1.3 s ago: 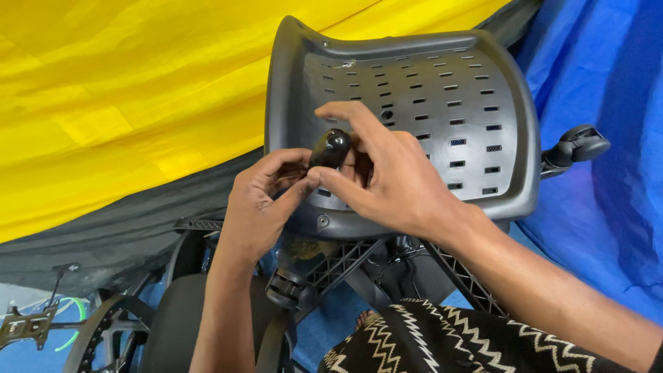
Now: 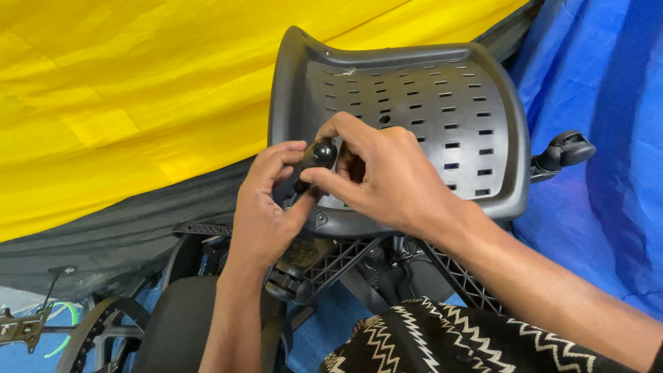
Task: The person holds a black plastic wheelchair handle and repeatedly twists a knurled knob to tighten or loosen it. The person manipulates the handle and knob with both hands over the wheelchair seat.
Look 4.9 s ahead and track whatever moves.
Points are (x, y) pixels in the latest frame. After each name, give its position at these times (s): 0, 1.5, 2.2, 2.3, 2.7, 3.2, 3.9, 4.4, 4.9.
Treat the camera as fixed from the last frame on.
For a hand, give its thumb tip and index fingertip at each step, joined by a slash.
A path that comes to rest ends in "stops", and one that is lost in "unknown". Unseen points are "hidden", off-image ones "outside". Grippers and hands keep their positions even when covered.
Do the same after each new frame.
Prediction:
black-handled screwdriver: (315, 165) (316, 154) (318, 164) (315, 157) (326, 156) (324, 157) (336, 158) (332, 172) (341, 176)
left hand: (320, 187)/(305, 153) (318, 180)/(302, 159) (321, 187)/(307, 166) (318, 182)/(307, 155) (324, 185)/(309, 162) (322, 196)/(321, 162) (318, 191)/(315, 163) (307, 199)/(320, 176) (326, 201)/(324, 183)
right hand: (308, 177)/(324, 142) (312, 166)/(324, 134) (307, 172)/(327, 144) (315, 182)/(309, 130) (315, 169)/(333, 140) (311, 169)/(333, 147) (305, 179)/(335, 168) (315, 174)/(339, 165) (321, 193)/(337, 154)

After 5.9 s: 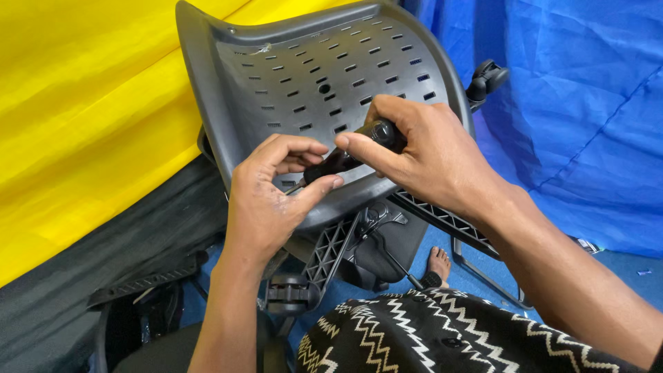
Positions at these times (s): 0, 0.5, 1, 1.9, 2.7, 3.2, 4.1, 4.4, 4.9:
left hand: (336, 182)/(323, 152) (329, 169)/(320, 141) (329, 172)/(334, 152) (336, 168)/(331, 146) (349, 184)/(339, 149) (337, 169)/(345, 154) (341, 171)/(337, 152) (345, 171)/(337, 144) (343, 170)/(333, 143)
right hand: (349, 144)/(379, 148) (344, 147)/(378, 149) (346, 159)/(357, 134) (343, 164)/(339, 112) (353, 150)/(366, 143) (353, 148)/(346, 122) (354, 152)/(363, 133) (349, 155)/(358, 121) (344, 154)/(348, 114)

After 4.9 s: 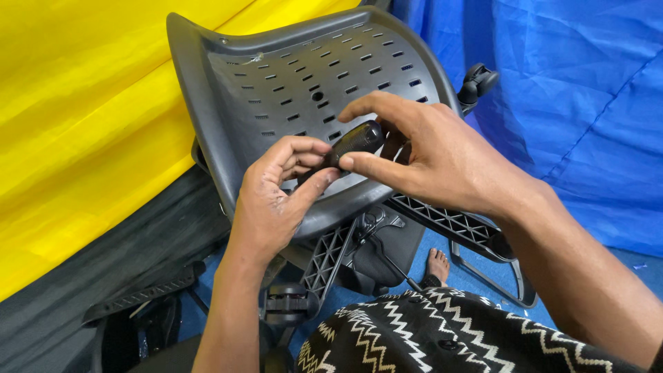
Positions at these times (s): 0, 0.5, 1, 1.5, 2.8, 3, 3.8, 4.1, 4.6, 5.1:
black-handled screwdriver: (348, 147) (344, 150) (341, 147) (351, 158) (348, 155) (344, 165) (348, 156) (352, 170) stops
left hand: (339, 176)/(328, 149) (336, 178)/(334, 156) (336, 181)/(326, 148) (334, 178)/(338, 161) (334, 178)/(334, 156) (340, 194)/(325, 153) (331, 174)/(337, 162) (345, 193)/(334, 160) (353, 199)/(343, 167) (347, 191)/(335, 171)
right hand: (340, 162)/(343, 121) (346, 167)/(343, 130) (345, 158)/(351, 132) (348, 173)/(339, 135) (341, 169)/(340, 124) (351, 162)/(376, 151) (354, 174)/(343, 134) (366, 168)/(383, 173) (371, 167)/(391, 180) (375, 167)/(400, 172)

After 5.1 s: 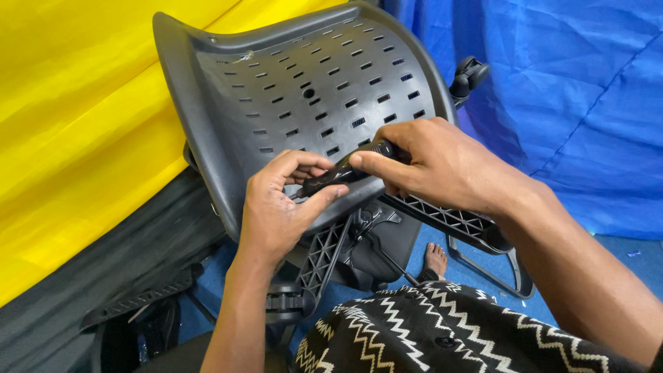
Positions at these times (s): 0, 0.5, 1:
right hand: (369, 164)/(394, 169) (353, 155)/(382, 163) (364, 154)/(365, 146)

